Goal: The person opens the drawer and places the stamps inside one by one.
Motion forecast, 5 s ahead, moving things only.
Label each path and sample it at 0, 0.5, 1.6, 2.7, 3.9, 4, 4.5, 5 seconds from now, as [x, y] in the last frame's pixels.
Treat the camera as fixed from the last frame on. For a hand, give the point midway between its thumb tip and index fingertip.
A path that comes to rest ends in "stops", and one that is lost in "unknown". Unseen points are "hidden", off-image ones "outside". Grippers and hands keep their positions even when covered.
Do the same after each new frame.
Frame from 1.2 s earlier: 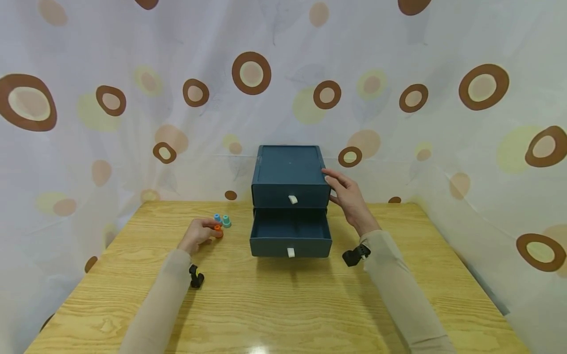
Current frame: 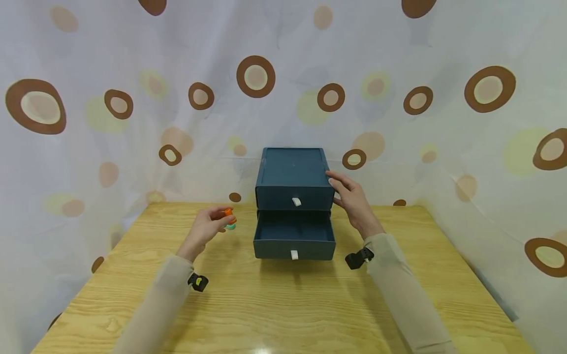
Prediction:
orange stamp: [229, 214] [236, 211] [249, 208] [277, 213] [284, 223] [285, 223] [286, 229] [286, 230]
left hand: [242, 211] [248, 207] [262, 207] [287, 211] [295, 221] stops

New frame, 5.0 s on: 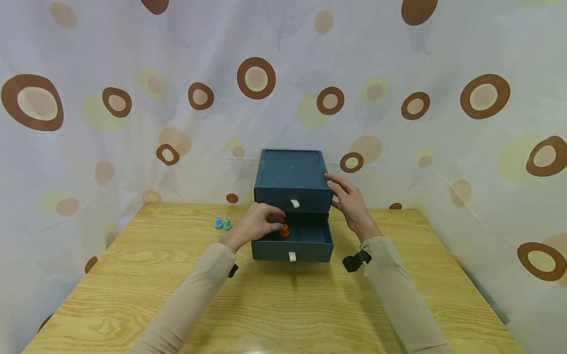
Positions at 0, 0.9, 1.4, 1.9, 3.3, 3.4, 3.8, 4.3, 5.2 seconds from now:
left hand: [291, 220] [275, 210] [262, 210] [247, 213] [229, 215] [230, 215] [230, 218] [230, 219] [224, 210]

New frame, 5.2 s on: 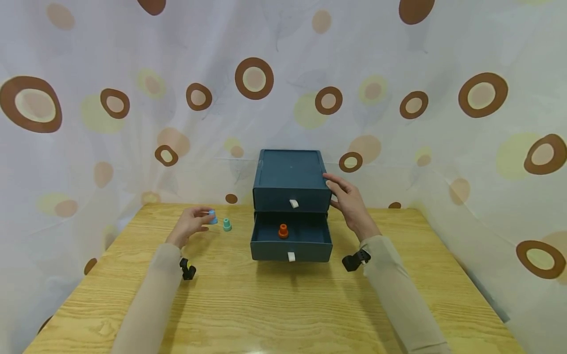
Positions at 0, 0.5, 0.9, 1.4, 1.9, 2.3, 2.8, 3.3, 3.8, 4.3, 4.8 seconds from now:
light blue stamp: [213, 216] [218, 216] [222, 216] [231, 216] [242, 213] [250, 214] [262, 217] [269, 220] [270, 226] [273, 228] [270, 234]
left hand: [223, 211] [229, 210] [233, 210] [242, 210] [252, 207] [260, 209] [271, 212] [278, 215] [280, 222] stops

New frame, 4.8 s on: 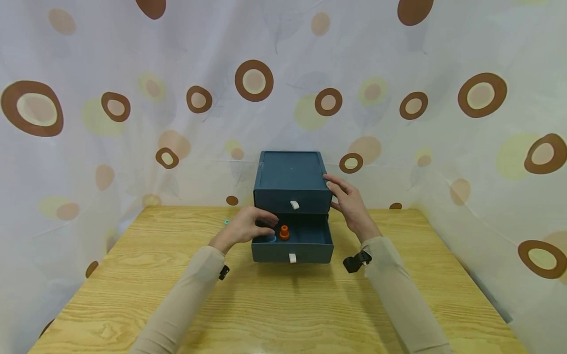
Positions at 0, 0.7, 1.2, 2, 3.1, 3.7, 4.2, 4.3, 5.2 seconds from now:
left hand: [283, 225] [277, 219] [262, 208] [245, 219] [235, 217] [239, 220] [240, 221] [242, 221] [246, 217]

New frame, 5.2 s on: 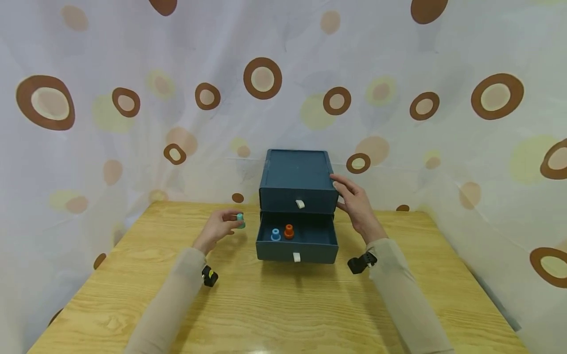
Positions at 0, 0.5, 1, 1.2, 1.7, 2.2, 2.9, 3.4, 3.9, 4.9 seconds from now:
mint green stamp: [240, 220] [245, 220] [246, 213] [248, 212] [254, 209] [264, 210] [279, 212] [285, 212] [294, 218] [304, 225]
left hand: [251, 215] [255, 215] [257, 208] [257, 207] [264, 205] [275, 207] [288, 209] [294, 209] [303, 216] [313, 222]

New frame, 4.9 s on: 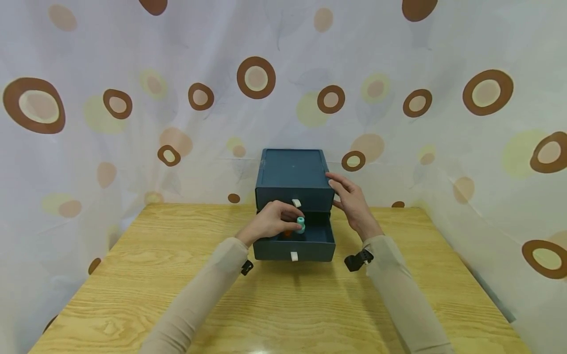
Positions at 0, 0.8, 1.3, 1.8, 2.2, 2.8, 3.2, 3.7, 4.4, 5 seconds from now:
left hand: [309, 221] [309, 221] [303, 216] [297, 216] [295, 217] [296, 222] [296, 226] [293, 232] [297, 250] [302, 257]

